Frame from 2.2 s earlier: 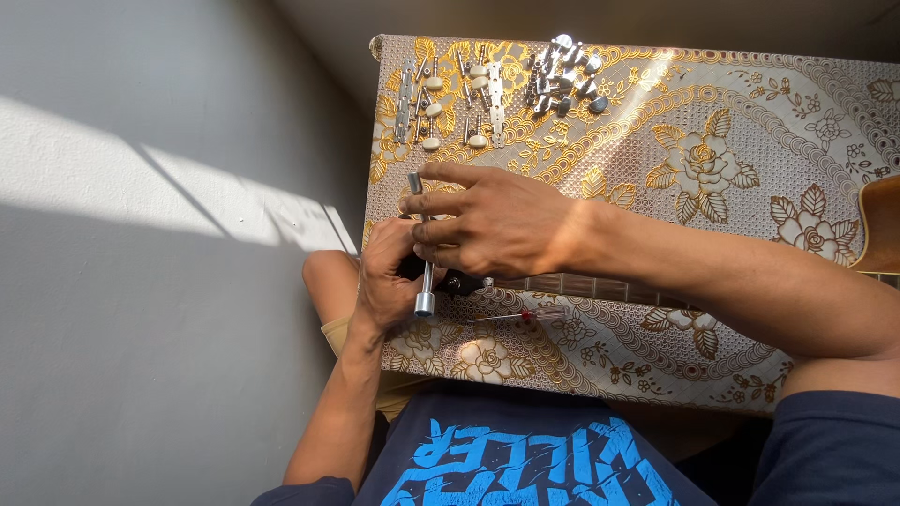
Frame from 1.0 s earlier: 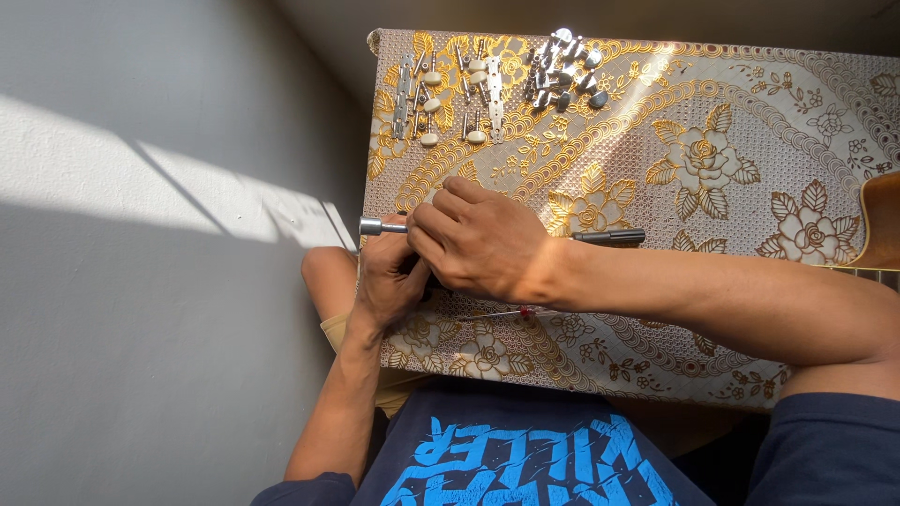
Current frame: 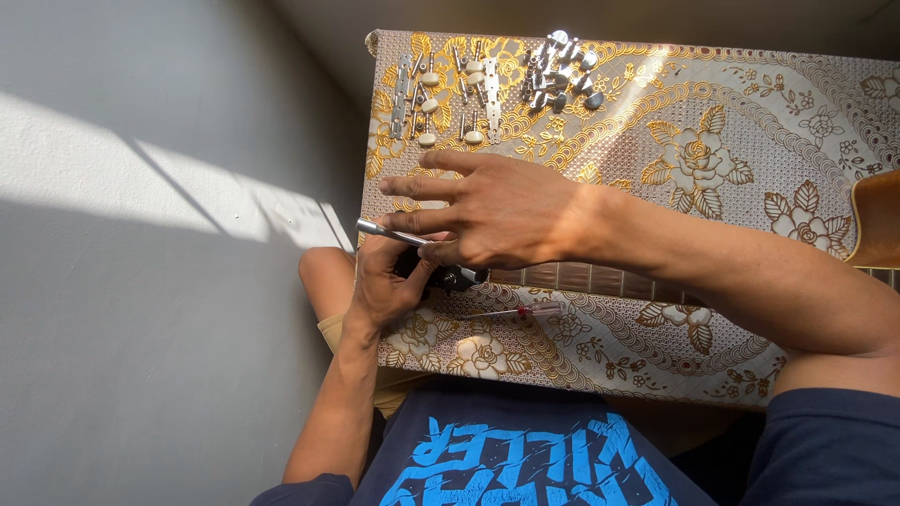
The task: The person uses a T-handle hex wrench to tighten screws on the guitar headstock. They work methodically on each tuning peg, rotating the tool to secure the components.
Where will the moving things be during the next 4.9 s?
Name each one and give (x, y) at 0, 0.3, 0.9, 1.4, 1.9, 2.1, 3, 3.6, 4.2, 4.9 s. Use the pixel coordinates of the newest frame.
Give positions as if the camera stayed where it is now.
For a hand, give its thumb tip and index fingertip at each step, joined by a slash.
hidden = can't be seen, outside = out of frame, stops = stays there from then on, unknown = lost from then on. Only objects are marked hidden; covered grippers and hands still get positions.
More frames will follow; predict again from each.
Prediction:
left hand: (438, 247)/(443, 236) (434, 241)/(437, 231) (445, 258)/(442, 236) (435, 266)/(432, 239) (435, 247)/(434, 258) stops
right hand: (441, 249)/(432, 252) (448, 256)/(432, 254) (427, 263)/(413, 258) (443, 252)/(409, 248) (443, 251)/(420, 250) (439, 249)/(421, 250) (430, 247)/(422, 246) (449, 241)/(430, 240) (435, 244)/(429, 246) (427, 243)/(420, 241)

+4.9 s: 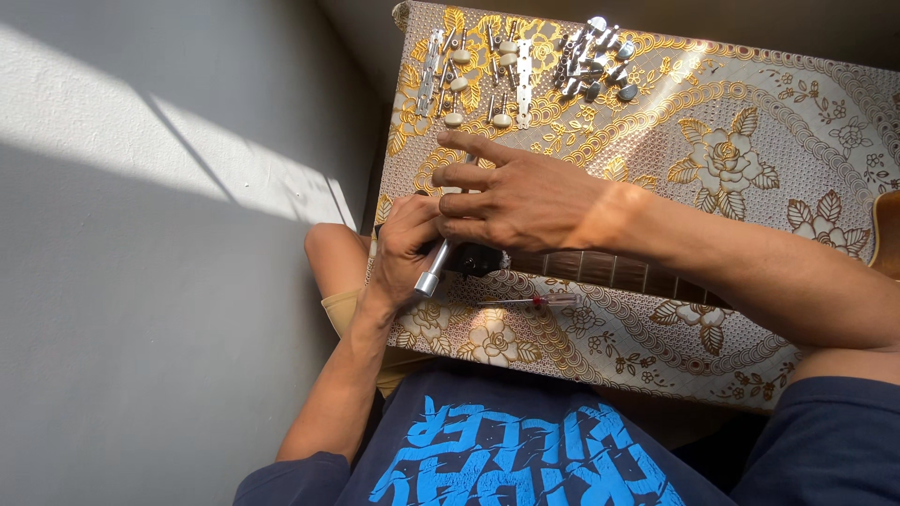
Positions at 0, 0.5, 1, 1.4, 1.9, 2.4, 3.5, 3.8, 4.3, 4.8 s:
chrome Y-shaped socket wrench: (453, 225) (455, 223) (458, 222) (455, 214) (456, 221) (460, 227) (445, 213) (431, 212) (419, 219) (416, 227)
left hand: (459, 227)/(459, 238) (455, 222)/(461, 237) (453, 222)/(462, 239) (454, 219)/(460, 234) (457, 222)/(457, 237) (455, 224)/(460, 239) (424, 213)/(450, 203) (417, 214)/(433, 194) (421, 220)/(437, 217) (424, 225)/(429, 233)
right hand: (454, 224)/(446, 221) (459, 221)/(463, 217) (460, 220)/(466, 219) (459, 215)/(474, 209) (455, 222)/(463, 219) (463, 230)/(471, 226) (435, 210)/(458, 207) (430, 198)/(422, 204) (418, 204)/(405, 216) (418, 216)/(411, 223)

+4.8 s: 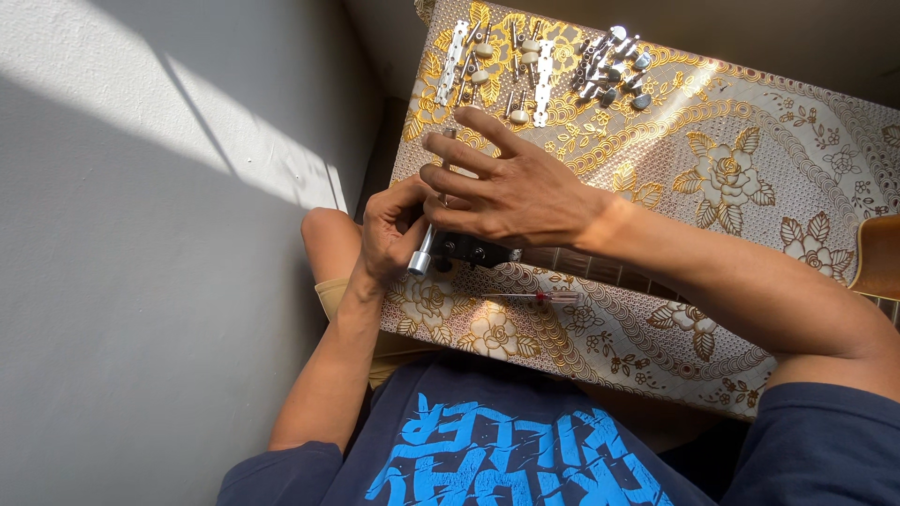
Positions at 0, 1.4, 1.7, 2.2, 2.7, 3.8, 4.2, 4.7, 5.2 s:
chrome Y-shaped socket wrench: (437, 207) (449, 190) (449, 193) (448, 195) (436, 187) (438, 193) (435, 195) (440, 189) (443, 196)
left hand: (442, 208)/(445, 216) (449, 210)/(449, 192) (456, 207)/(453, 204) (457, 212)/(448, 202) (463, 203)/(461, 203) (459, 210)/(446, 211) (461, 206)/(445, 210) (461, 211)/(457, 212) (467, 210)/(453, 205)
right hand: (441, 196)/(432, 202) (461, 173)/(433, 179) (448, 180)/(451, 195) (462, 177)/(437, 197) (464, 204)/(455, 197) (443, 211)/(438, 195) (435, 212)/(433, 197) (439, 214)/(442, 200) (440, 212)/(444, 204)

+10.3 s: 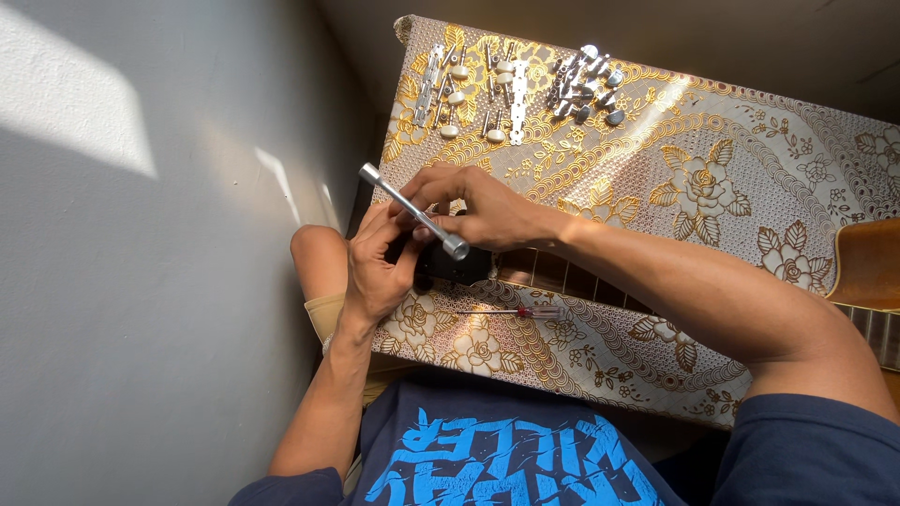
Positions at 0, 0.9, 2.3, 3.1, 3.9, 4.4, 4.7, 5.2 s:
chrome Y-shaped socket wrench: (418, 215) (414, 222) (425, 222) (428, 216) (419, 224) (418, 226) (419, 228) (411, 236)
left hand: (427, 229)/(428, 225) (441, 228)/(428, 228) (446, 230)/(436, 221) (437, 227)/(437, 227) (436, 232)/(433, 230) (440, 235)/(437, 228) (434, 233)/(437, 224) (428, 229)/(435, 239)
right hand: (405, 237)/(402, 227) (415, 235)/(409, 225) (421, 166)/(401, 164) (423, 218)/(428, 209) (425, 215)/(426, 216) (427, 185)/(443, 190) (443, 199)/(454, 206) (422, 231)/(420, 236)

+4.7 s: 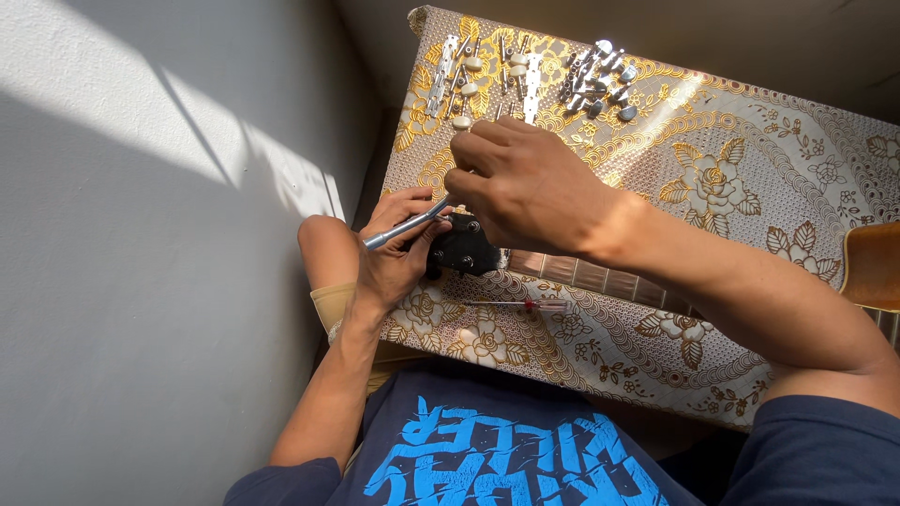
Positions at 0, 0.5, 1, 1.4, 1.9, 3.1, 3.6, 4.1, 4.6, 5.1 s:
chrome Y-shaped socket wrench: (433, 212) (424, 219) (426, 214) (424, 214) (422, 218) (422, 206) (423, 210) (430, 196) (427, 193) (420, 207)
left hand: (446, 219)/(450, 210) (440, 215)/(447, 225) (445, 219)/(439, 219) (448, 215)/(448, 218) (441, 213)/(440, 235) (435, 218)/(431, 237) (435, 218)/(435, 217) (438, 215)/(438, 232) (437, 224)/(432, 218) (441, 222)/(432, 213)
right hand: (458, 183)/(469, 191) (436, 215)/(433, 220) (443, 193)/(446, 207) (443, 213)/(438, 212) (451, 224)/(441, 220) (424, 198)/(443, 204) (424, 211)/(434, 207) (442, 204)/(447, 206) (424, 210)/(423, 208) (417, 211)/(424, 204)

